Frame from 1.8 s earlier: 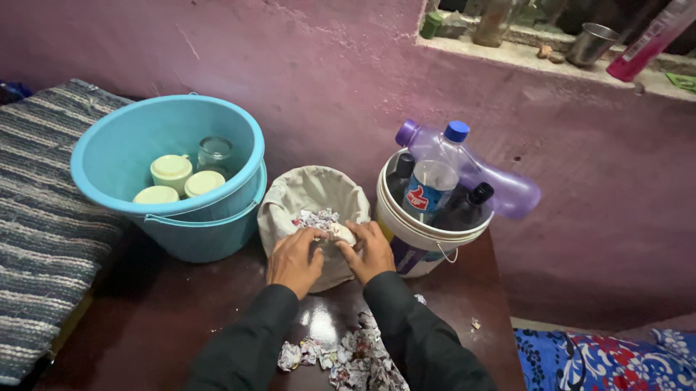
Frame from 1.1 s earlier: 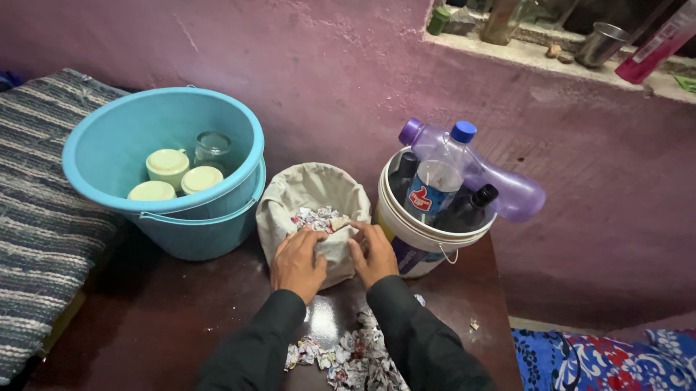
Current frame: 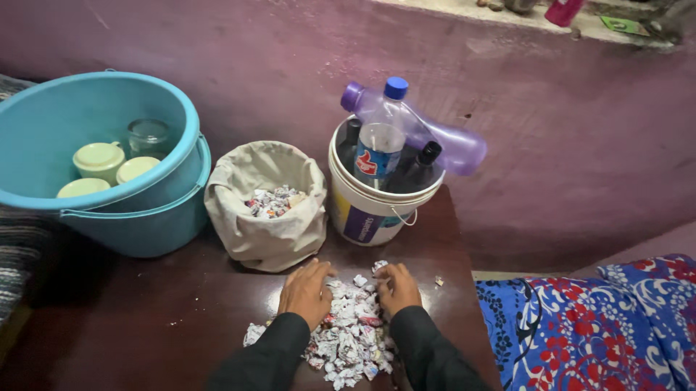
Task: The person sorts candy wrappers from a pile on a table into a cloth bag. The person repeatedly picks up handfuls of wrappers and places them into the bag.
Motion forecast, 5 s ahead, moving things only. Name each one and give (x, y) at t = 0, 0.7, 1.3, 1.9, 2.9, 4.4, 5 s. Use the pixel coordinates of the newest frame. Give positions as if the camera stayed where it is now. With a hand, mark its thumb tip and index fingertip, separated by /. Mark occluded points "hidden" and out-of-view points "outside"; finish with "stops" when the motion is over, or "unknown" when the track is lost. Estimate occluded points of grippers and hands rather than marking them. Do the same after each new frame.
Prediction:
handful of crumpled wrappers: (348, 291) (377, 284) (379, 286) (374, 278) (343, 235) (271, 199) hidden
left hand: (323, 289)/(330, 271) (361, 285)/(371, 270) (364, 288)/(370, 280) (365, 281)/(366, 278) (328, 247)/(333, 233) (288, 243)/(283, 229) (311, 271)/(309, 258)
right hand: (381, 282)/(379, 274) (385, 293)/(384, 282) (385, 294)/(381, 285) (373, 290)/(372, 272) (345, 243)/(345, 232) (292, 221)/(290, 202) (343, 261)/(341, 245)

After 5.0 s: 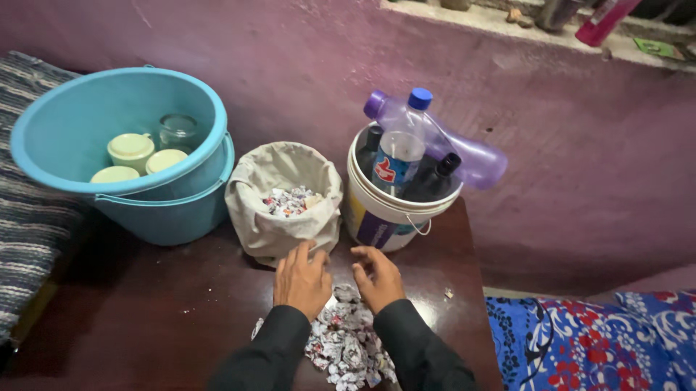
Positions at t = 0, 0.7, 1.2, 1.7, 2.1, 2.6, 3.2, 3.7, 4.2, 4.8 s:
handful of crumpled wrappers: (344, 294) (344, 294) (344, 294) (344, 294) (385, 294) (380, 294) (357, 250) (309, 199) (298, 191) (303, 185)
left hand: (324, 273)/(324, 261) (350, 313)/(351, 303) (353, 321)/(349, 303) (364, 314)/(363, 295) (375, 303)/(372, 287) (371, 304)/(371, 294) (351, 253)/(346, 252) (312, 202)/(309, 199) (299, 198)/(296, 190) (301, 200)/(296, 199)
right hand: (356, 267)/(356, 251) (392, 317)/(392, 304) (397, 311)/(394, 298) (393, 309)/(388, 301) (391, 303)/(386, 291) (376, 306)/(376, 292) (368, 304)/(368, 296) (369, 302)/(366, 288) (338, 269)/(336, 256) (310, 197)/(309, 187)

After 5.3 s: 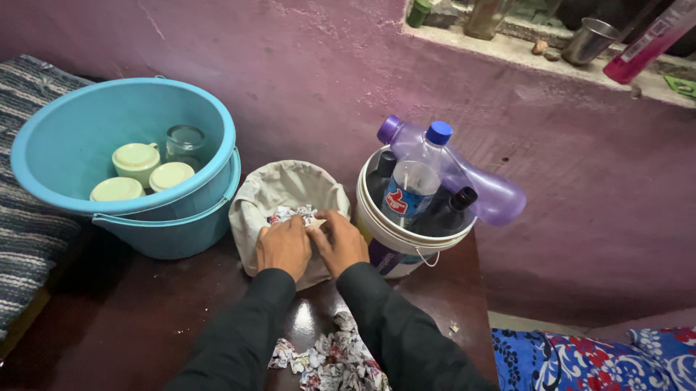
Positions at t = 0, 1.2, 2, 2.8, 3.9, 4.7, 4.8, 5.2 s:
handful of crumpled wrappers: hidden (374, 346) (374, 346) (395, 318) (331, 238) (300, 218) (300, 218) hidden
left hand: (308, 231)/(300, 225) (372, 326)/(374, 313) (386, 312)/(396, 292) (401, 319)/(405, 298) (317, 255)/(322, 234) (292, 277)/(300, 226) (293, 275)/(299, 227) (301, 269)/(303, 228)
right hand: (310, 230)/(319, 218) (400, 339)/(400, 329) (411, 341)/(411, 336) (403, 333)/(410, 313) (339, 254)/(340, 238) (311, 240)/(319, 215) (316, 246)/(324, 220) (363, 273)/(368, 261)

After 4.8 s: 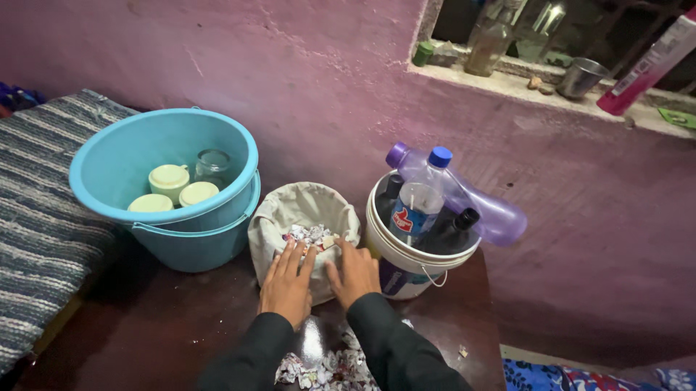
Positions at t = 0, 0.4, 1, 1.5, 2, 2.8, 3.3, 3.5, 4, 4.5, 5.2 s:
crumpled paper wrapper ball: (404, 333) (404, 333) (404, 333) (403, 338) (390, 337) (358, 296) (332, 256) (319, 245) (318, 236) hidden hidden
left hand: (306, 292)/(313, 246) (313, 287)/(318, 247) (371, 334)/(381, 328) (370, 349)/(380, 341) (387, 344)/(386, 321) (354, 306)/(353, 289) (327, 262)/(324, 248) (317, 250)/(312, 236) (318, 255)/(309, 239) (328, 293)/(327, 276) (395, 373)/(399, 356)
right hand: (329, 264)/(336, 240) (372, 294)/(377, 282) (412, 342)/(424, 329) (401, 348)/(417, 332) (387, 347)/(402, 336) (367, 305)/(371, 293) (335, 265)/(344, 256) (330, 262)/(340, 249) (355, 271)/(358, 262) (403, 318)/(403, 312) (412, 386)/(410, 373)

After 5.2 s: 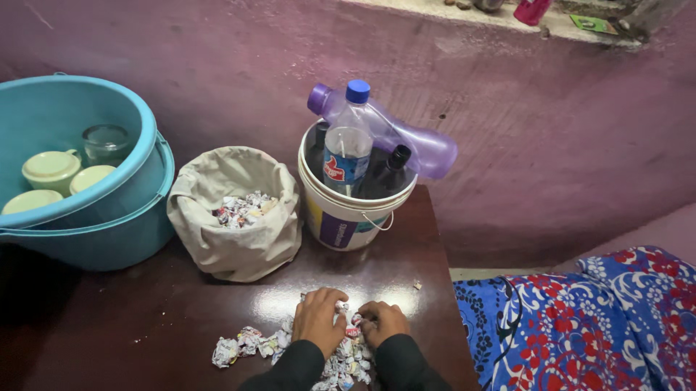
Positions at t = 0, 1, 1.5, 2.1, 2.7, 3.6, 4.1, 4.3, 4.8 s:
handful of crumpled wrappers: (347, 314) (339, 304) (309, 295) (239, 245) (225, 215) hidden hidden hidden hidden
left hand: (342, 317)/(344, 301) (339, 309)/(336, 295) (310, 293)/(306, 284) (250, 261)/(233, 231) (247, 256)/(222, 215) (309, 303)/(322, 287) (339, 311)/(347, 299) (342, 320)/(350, 308) (348, 322)/(357, 309)
right hand: (365, 324)/(362, 313) (343, 310)/(349, 293) (314, 305)/(314, 283) (256, 267)/(234, 235) (247, 258)/(236, 207) (343, 295)/(340, 274) (367, 319)/(365, 309) (379, 328)/(377, 314) (377, 342)/(380, 325)

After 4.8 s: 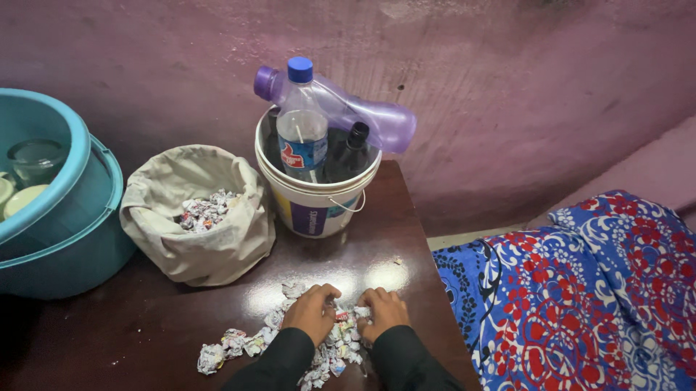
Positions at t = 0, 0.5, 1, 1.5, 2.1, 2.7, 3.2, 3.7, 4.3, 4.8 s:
crumpled white wrapper wad: (358, 312) (347, 292) (328, 286) (305, 277) (241, 231) (193, 218) (195, 224) (195, 209) hidden hidden
left hand: (329, 309)/(336, 295) (345, 299)/(339, 285) (323, 291)/(320, 278) (302, 285)/(296, 272) (254, 252)/(234, 234) (220, 251)/(190, 224) (222, 256)/(191, 227) (211, 267)/(205, 256) (272, 291)/(270, 278) (291, 301)/(287, 284)
right hand: (362, 323)/(362, 307) (346, 299)/(353, 284) (330, 299)/(330, 277) (310, 291)/(322, 279) (256, 260)/(244, 234) (220, 253)/(197, 214) (226, 259)/(206, 220) (271, 277)/(260, 243) (320, 287)/(315, 271) (317, 303)/(312, 289)

